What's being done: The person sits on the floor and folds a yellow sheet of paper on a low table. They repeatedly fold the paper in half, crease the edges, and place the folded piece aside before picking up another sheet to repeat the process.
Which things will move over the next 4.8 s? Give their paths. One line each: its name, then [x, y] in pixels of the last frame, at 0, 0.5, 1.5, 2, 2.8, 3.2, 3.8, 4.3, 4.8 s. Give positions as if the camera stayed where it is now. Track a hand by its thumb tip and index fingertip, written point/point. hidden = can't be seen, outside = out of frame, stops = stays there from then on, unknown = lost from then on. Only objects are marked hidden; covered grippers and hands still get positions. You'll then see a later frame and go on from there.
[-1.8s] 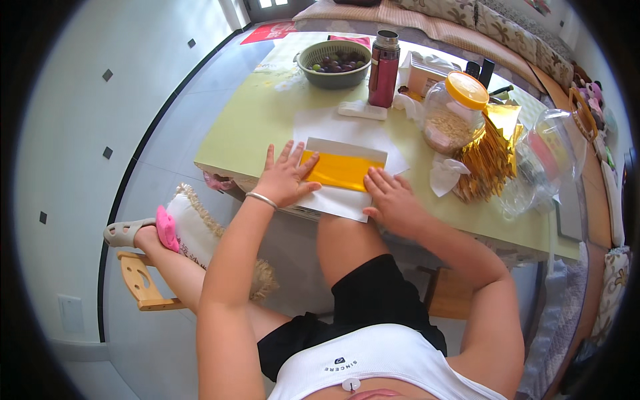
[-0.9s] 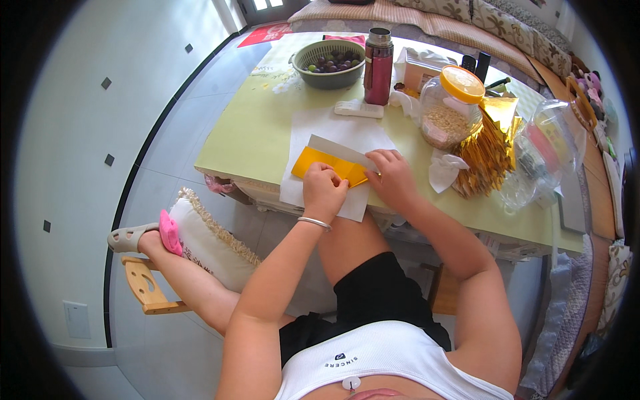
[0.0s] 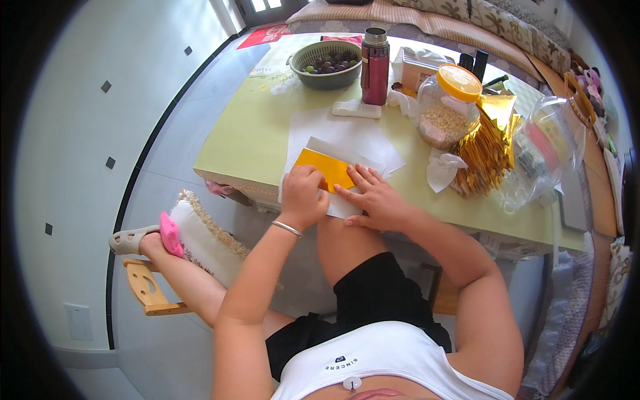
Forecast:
gold foil paper sheet with white back: [334, 168] [338, 173] [336, 172] [336, 171] [348, 177] [346, 176] [346, 178] [339, 180] [302, 214]
left hand: [322, 189]/[321, 185] [321, 195]/[323, 191] [315, 180]/[308, 162] [327, 191]/[324, 184] [337, 182]/[338, 171] [347, 202]/[345, 175] [336, 203]/[335, 177] [307, 191]/[307, 185] [269, 241]/[266, 239]
right hand: [347, 223]/[338, 186] [363, 193]/[355, 184] [344, 187]/[334, 172] [348, 184]/[335, 166] [364, 171]/[347, 160] [363, 178]/[355, 154] [365, 192]/[353, 154] [372, 187]/[366, 174] [342, 208]/[349, 202]

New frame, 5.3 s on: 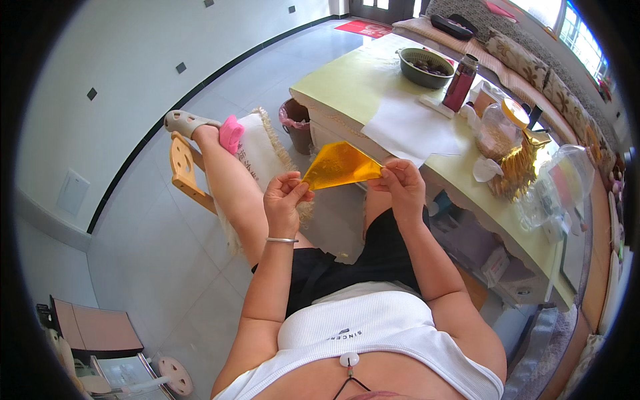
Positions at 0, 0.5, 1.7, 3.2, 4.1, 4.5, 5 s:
gold foil paper sheet with white back: [342, 166] [329, 185] [353, 176] [534, 141] stops
left hand: [302, 182]/[300, 175] [293, 198]/[294, 196] [318, 200]/[318, 198] [339, 229]/[342, 226] [341, 206]/[342, 203] [372, 155]/[374, 129] [384, 129]/[377, 119]
right hand: [385, 169]/[383, 164] [367, 186]/[364, 183] [391, 168]/[387, 167] [544, 130]/[544, 129] [424, 163]/[414, 154] [436, 156]/[432, 155] [435, 132]/[437, 138]

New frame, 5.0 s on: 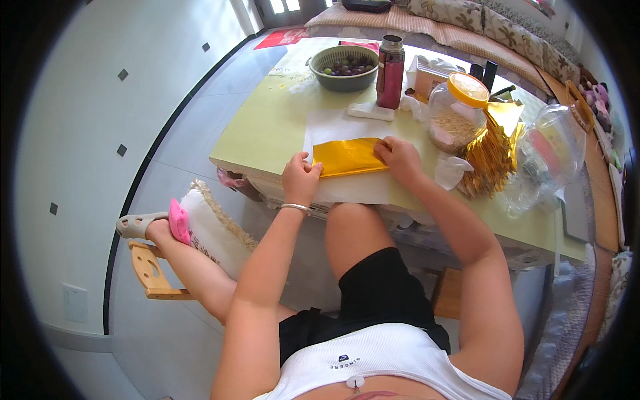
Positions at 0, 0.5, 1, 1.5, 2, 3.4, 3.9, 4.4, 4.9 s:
gold foil paper sheet with white back: [350, 156] [345, 164] [353, 162] [353, 161] [353, 161] [347, 161] [346, 162] [351, 163] [358, 177]
left hand: [318, 166]/[308, 156] [313, 177]/[306, 155] [337, 182]/[340, 166] [358, 199]/[353, 164] [359, 203]/[360, 170] [311, 157]/[310, 153] [312, 153]/[310, 158] [316, 159]/[314, 165] [327, 179]/[319, 178]
right hand: [376, 147]/[382, 150] [373, 156]/[382, 151] [381, 154]/[387, 139] [382, 157]/[387, 137] [380, 158]/[383, 139] [381, 156]/[382, 148] [381, 149]/[382, 154] [386, 152]/[387, 157] [389, 161]/[392, 165]

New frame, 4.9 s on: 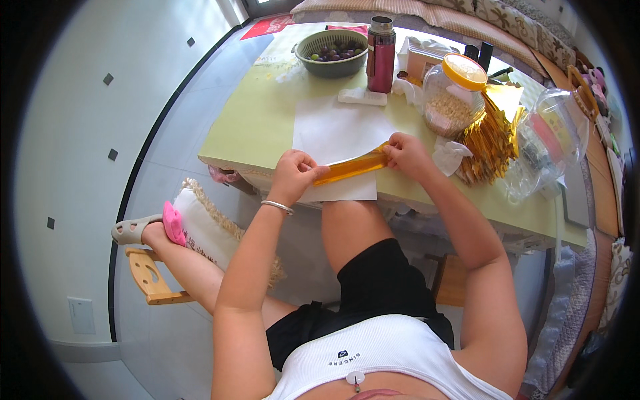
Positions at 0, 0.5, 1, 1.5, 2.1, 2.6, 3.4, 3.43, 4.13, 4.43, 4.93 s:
gold foil paper sheet with white back: [352, 166] [355, 168] [355, 168] [355, 166] [361, 163] [356, 165] [355, 166] [355, 167] [346, 164] [343, 167] [330, 204]
left hand: [319, 170]/[311, 169] [321, 183]/[317, 177] [322, 177]/[317, 177] [324, 177]/[316, 176] [337, 177]/[356, 165] [329, 183]/[348, 167] [336, 190]/[339, 171] [334, 191]/[336, 172] [313, 175]/[313, 172] [323, 170]/[325, 168] [319, 177]/[331, 179]
right hand: [383, 148]/[387, 152] [385, 148]/[388, 152] [389, 155]/[395, 157] [389, 152]/[396, 153] [388, 150]/[397, 149] [363, 195]/[366, 156] [371, 191]/[374, 154] [371, 189]/[374, 154] [381, 163]/[378, 157] [372, 178]/[367, 151] [384, 210]/[360, 192]

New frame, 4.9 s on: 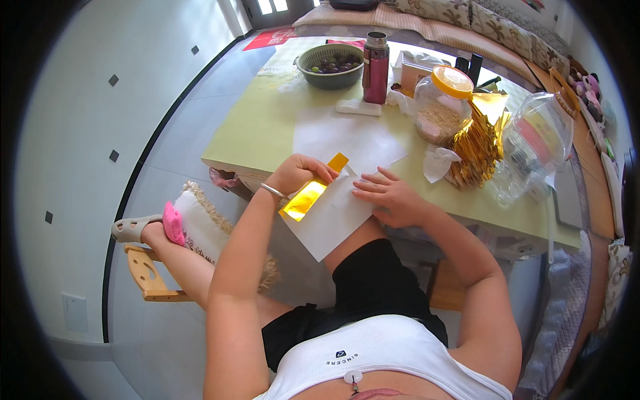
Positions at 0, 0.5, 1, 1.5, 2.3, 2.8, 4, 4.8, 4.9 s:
gold foil paper sheet with white back: [328, 205] [339, 187] [344, 175] [344, 179] [346, 179] [340, 174] [340, 168] stops
left hand: [318, 180]/[330, 181] [349, 201]/[347, 171] [325, 209]/[330, 201] [324, 206]/[326, 200] [329, 196]/[331, 190] [315, 182]/[316, 174] [348, 196]/[338, 171] [354, 199]/[341, 171] [353, 200]/[341, 171]
right hand: [379, 213]/[356, 194] [385, 194]/[379, 182] [382, 201]/[381, 192] [370, 188]/[365, 157] [378, 192]/[368, 161] [369, 189]/[362, 173] [367, 165]/[375, 164] [367, 158]/[373, 145] [353, 177]/[356, 153]

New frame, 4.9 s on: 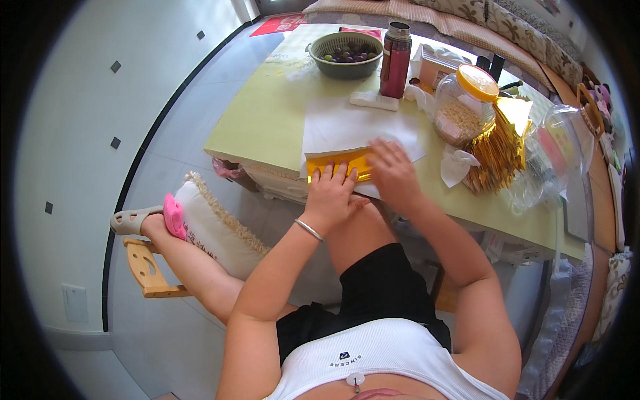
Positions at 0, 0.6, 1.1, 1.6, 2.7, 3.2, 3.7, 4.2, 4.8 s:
gold foil paper sheet with white back: [348, 163] [348, 165] [350, 164] [347, 157] [343, 154] [344, 148] [343, 148] [343, 149] [343, 154]
left hand: [365, 200]/[352, 169] [322, 189]/[328, 166] [334, 190]/[342, 171] [311, 167]/[314, 152] [360, 173]/[353, 172] [357, 165]/[350, 170] [356, 163]/[348, 167] [354, 161]/[346, 165] [329, 173]/[328, 167]
right hand: [365, 176]/[369, 150] [368, 200]/[373, 160] [367, 201]/[372, 161] [377, 178]/[373, 161] [379, 164]/[379, 161] [376, 167]/[373, 149] [365, 202]/[364, 157] unknown

